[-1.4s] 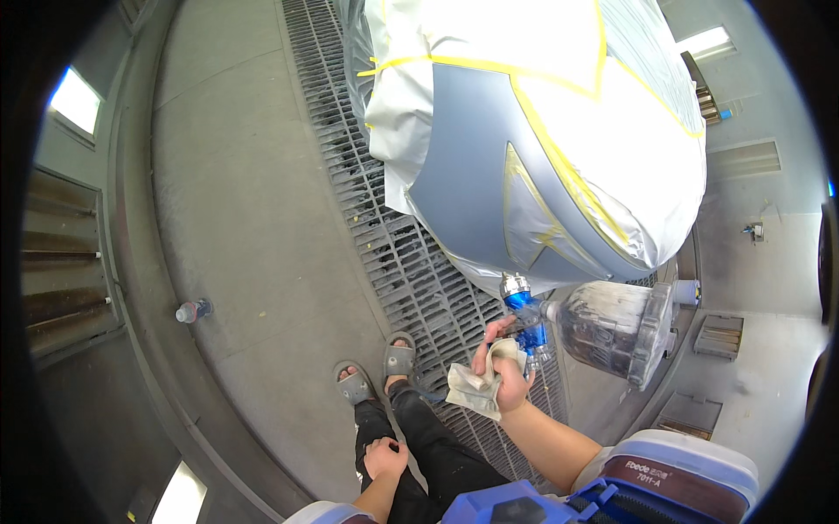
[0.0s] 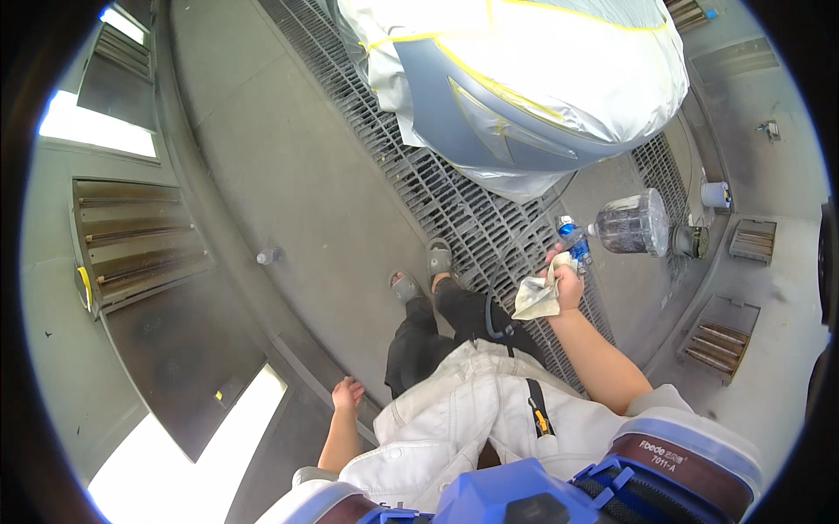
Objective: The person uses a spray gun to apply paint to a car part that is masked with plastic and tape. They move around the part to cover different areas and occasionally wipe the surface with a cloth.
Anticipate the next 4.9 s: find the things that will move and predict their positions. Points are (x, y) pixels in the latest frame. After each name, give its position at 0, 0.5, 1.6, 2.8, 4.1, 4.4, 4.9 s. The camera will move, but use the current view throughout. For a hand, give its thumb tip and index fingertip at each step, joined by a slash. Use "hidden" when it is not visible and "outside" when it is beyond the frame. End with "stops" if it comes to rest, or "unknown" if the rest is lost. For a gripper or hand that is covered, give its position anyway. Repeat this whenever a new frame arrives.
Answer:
blue spray gun with paint cup: (577, 240) (592, 241) (632, 264) (620, 314) (639, 287) (640, 292) (660, 247)
off-white wiping cloth: (540, 292) (554, 290) (602, 306) (588, 362) (617, 333) (625, 337) (645, 285)
left hand: (346, 376)/(352, 376) (353, 372)/(356, 370) (393, 386)/(391, 386) (370, 359)/(370, 360) (432, 375)/(426, 375) (502, 357)/(498, 358) (685, 306)/(687, 288)
right hand: (554, 273)/(556, 246) (570, 271)/(571, 246) (616, 289)/(617, 269) (601, 343)/(600, 318) (627, 313)/(624, 293) (631, 317)/(628, 298) (650, 271)/(647, 247)

